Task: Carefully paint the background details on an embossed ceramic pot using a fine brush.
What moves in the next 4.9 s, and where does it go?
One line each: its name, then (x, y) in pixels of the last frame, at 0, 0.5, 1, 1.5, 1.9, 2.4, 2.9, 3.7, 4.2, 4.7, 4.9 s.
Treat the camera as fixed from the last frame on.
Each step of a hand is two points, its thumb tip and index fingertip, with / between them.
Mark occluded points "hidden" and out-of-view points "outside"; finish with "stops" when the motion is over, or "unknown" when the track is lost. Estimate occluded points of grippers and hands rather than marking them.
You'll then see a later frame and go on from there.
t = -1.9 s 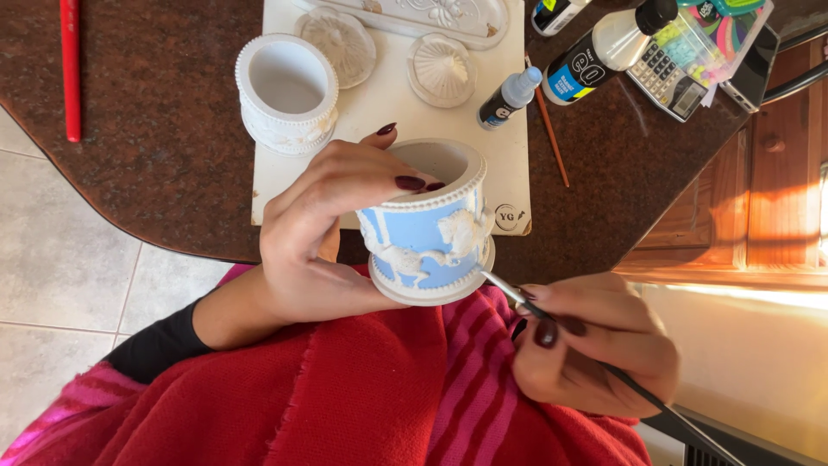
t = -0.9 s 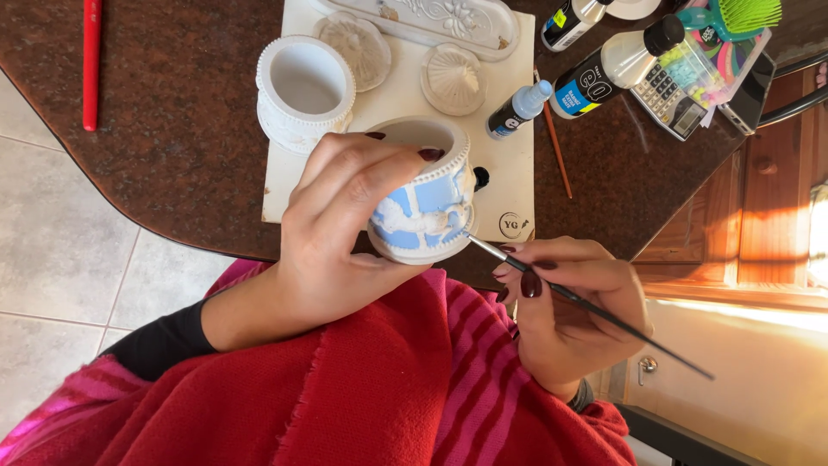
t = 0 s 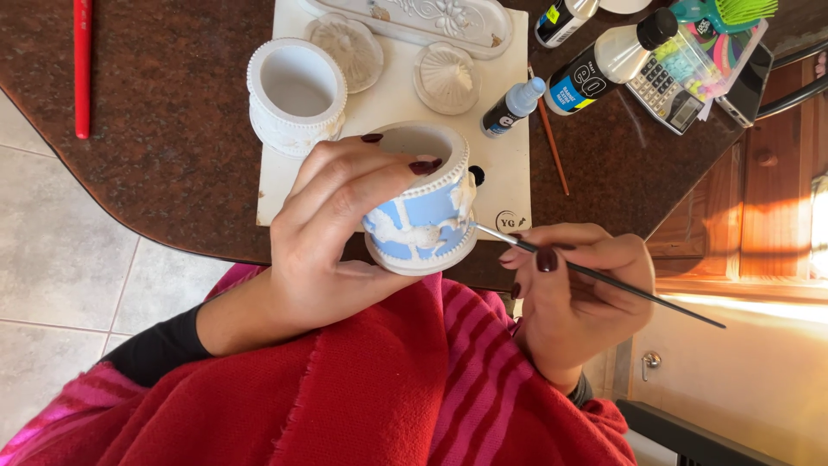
blue and white embossed ceramic pot: (420, 202) (414, 193) (425, 211) (429, 218) (427, 195) (431, 196) (430, 192) (416, 174) stops
fine black-handled paintbrush: (594, 274) (535, 332) (635, 271) (525, 217) (498, 189) (525, 184) (526, 194) outside (628, 438) (658, 431) (683, 425)
left hand: (446, 242)/(418, 172) (446, 234)/(424, 178) (430, 255)/(411, 166) (405, 255)/(414, 163) (415, 229)/(424, 152) (408, 228)/(413, 133) (411, 215)/(414, 141) (404, 211)/(380, 126) (406, 217)/(380, 125) (404, 216)/(375, 118) (401, 214)/(368, 119)
right hand: (546, 243)/(564, 255) (486, 275)/(516, 293) (607, 229)/(610, 187) (432, 253)/(492, 179) (435, 221)/(464, 162) (439, 222)/(493, 157) (441, 205)/(493, 169) (491, 366)/(617, 306) (458, 205)/(487, 175) unknown

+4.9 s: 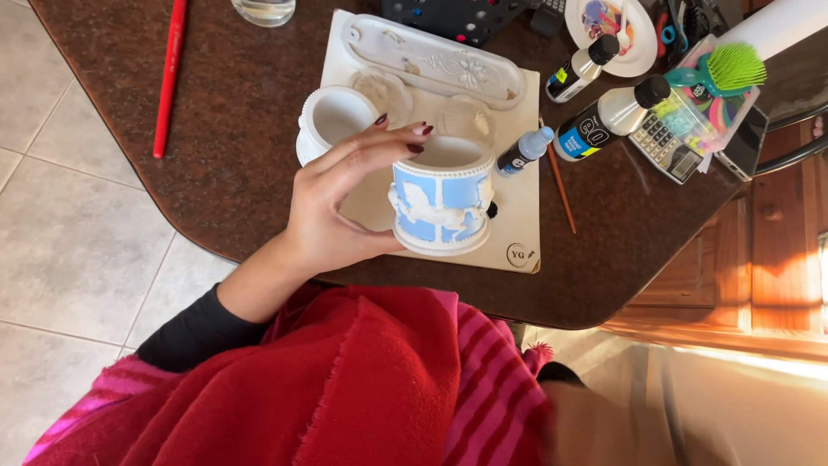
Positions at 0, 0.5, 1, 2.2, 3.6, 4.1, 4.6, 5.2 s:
blue and white embossed ceramic pot: (441, 197) (463, 198) (460, 198) (422, 202) (435, 209) (439, 214) (436, 203) (437, 211)
fine black-handled paintbrush: (670, 412) (517, 254) (531, 236) (535, 216) (556, 248) (537, 237) (524, 237) (521, 244)
left hand: (428, 234)/(412, 154) (459, 231)/(426, 172) (451, 273)/(449, 193) (407, 250)/(415, 206) (408, 257)/(424, 212) (409, 263)/(427, 217) (416, 265)/(435, 231) (407, 259)/(428, 214)
right hand: (535, 325)/(572, 289) (460, 258)/(502, 194) (463, 255)/(515, 174) (544, 204)/(531, 212) (548, 239)/(541, 213) (493, 258)/(531, 206) (514, 263)/(517, 205) (509, 254)/(512, 213)

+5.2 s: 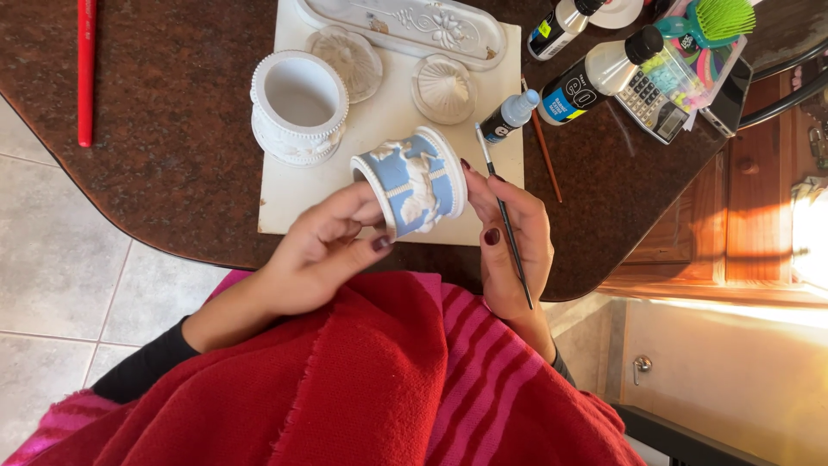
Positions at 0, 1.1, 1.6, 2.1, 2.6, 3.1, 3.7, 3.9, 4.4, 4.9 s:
blue and white embossed ceramic pot: (410, 183) (408, 165) (398, 161) (396, 162) (397, 162) (394, 164) stops
fine black-handled paintbrush: (505, 216) (509, 223) (526, 272) (495, 258) (494, 258) (502, 260) (630, 84) (614, 83) (627, 102) (519, 253)
left hand: (380, 238)/(400, 186) (390, 237)/(405, 198) (391, 224)/(402, 189) stops
right hand: (492, 227)/(495, 181) (494, 235)/(503, 189) (511, 244)/(517, 240) (491, 234)/(487, 243) (488, 234)/(482, 243) (501, 241)/(498, 242) (625, 82)/(611, 86) (590, 79)/(578, 92) (605, 100)/(594, 98) (500, 225)/(503, 215)

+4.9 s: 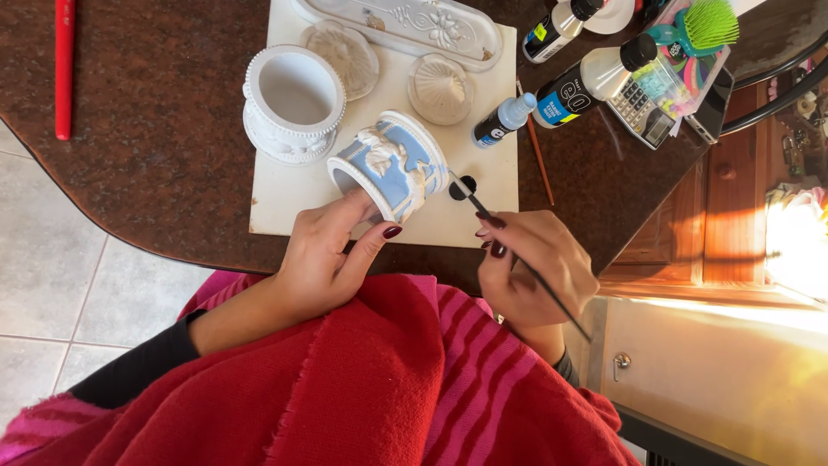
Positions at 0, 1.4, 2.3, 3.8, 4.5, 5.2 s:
blue and white embossed ceramic pot: (388, 166) (387, 169) (386, 168) (375, 166) (369, 163) (367, 162)
fine black-handled paintbrush: (517, 254) (498, 261) (493, 264) (604, 92) (672, 101) (523, 173)
left hand: (387, 225)/(390, 195) (385, 225)/(391, 193) (382, 221)/(387, 190) (375, 221)/(378, 187) (371, 221)/(371, 183) (364, 221)/(365, 181)
right hand: (499, 226)/(503, 216) (482, 233)/(484, 227) (480, 236)/(479, 230) (576, 90)/(570, 98) (618, 84)/(633, 82) (491, 170)/(468, 154)

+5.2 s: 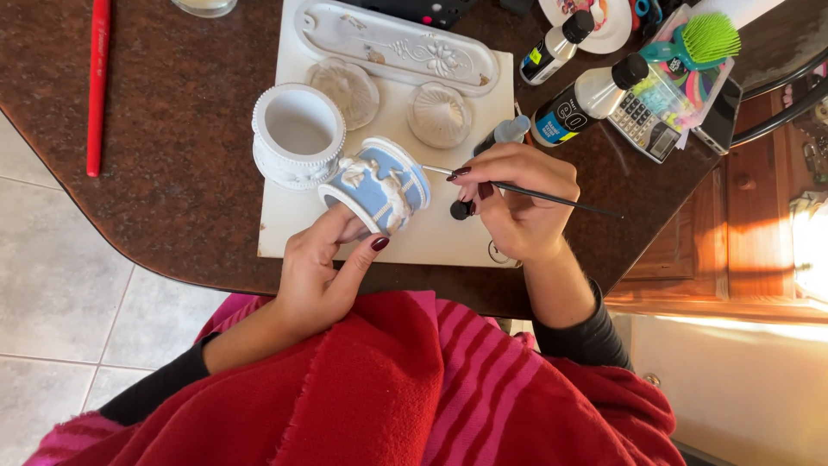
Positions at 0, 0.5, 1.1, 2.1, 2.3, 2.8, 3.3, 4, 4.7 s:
fine black-handled paintbrush: (523, 192) (531, 196) (518, 198) (523, 213) (527, 219) (544, 210) (513, 244) (520, 249) (517, 203)
left hand: (374, 240)/(374, 203) (376, 241)/(376, 206) (375, 240)/(375, 205) (361, 231)/(370, 191) (360, 230)/(369, 192) (359, 234)/(366, 189) (365, 243)/(370, 187) (364, 241)/(368, 187) (358, 237)/(364, 183)
right hand: (493, 189)/(469, 175) (499, 190)/(472, 179) (498, 192)/(471, 179) (491, 203)/(471, 192) (492, 207)/(473, 198) (514, 201)/(497, 188) (483, 213)/(477, 209) (484, 221)/(480, 216) (508, 211)/(503, 204)

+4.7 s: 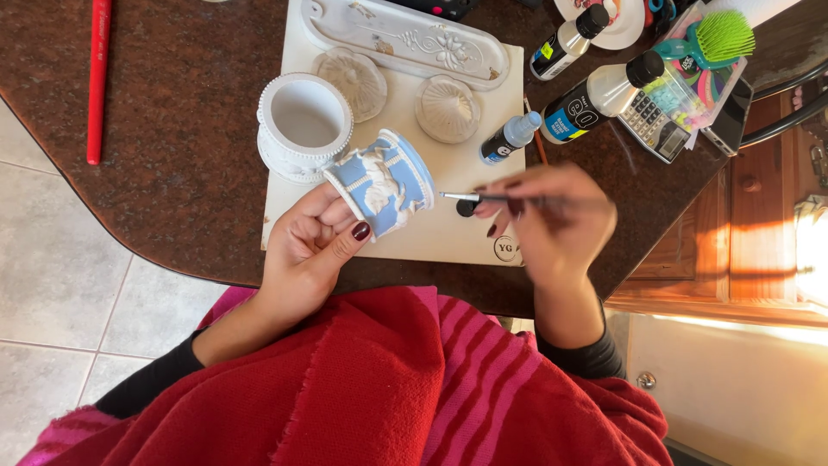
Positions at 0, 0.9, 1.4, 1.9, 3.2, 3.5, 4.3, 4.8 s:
blue and white embossed ceramic pot: (380, 183) (383, 187) (383, 184) (382, 183) (381, 175) (404, 169) (420, 169) (414, 170)
fine black-handled paintbrush: (524, 198) (530, 222) (523, 237) (531, 244) (509, 269) (521, 267) (509, 261) (506, 271)
left hand: (361, 230)/(368, 175) (366, 240)/(372, 185) (375, 246)/(378, 186) (374, 244)/(376, 184) (388, 239)/(388, 192) (407, 236)/(411, 180) (426, 237)/(431, 186) (424, 239)/(429, 190)
right hand: (514, 206)/(510, 199) (523, 211)/(520, 200) (502, 214)/(495, 204) (504, 222)/(497, 214) (494, 238)/(491, 237) (512, 240)/(503, 252) (508, 234)/(496, 251) (502, 248)/(494, 256)

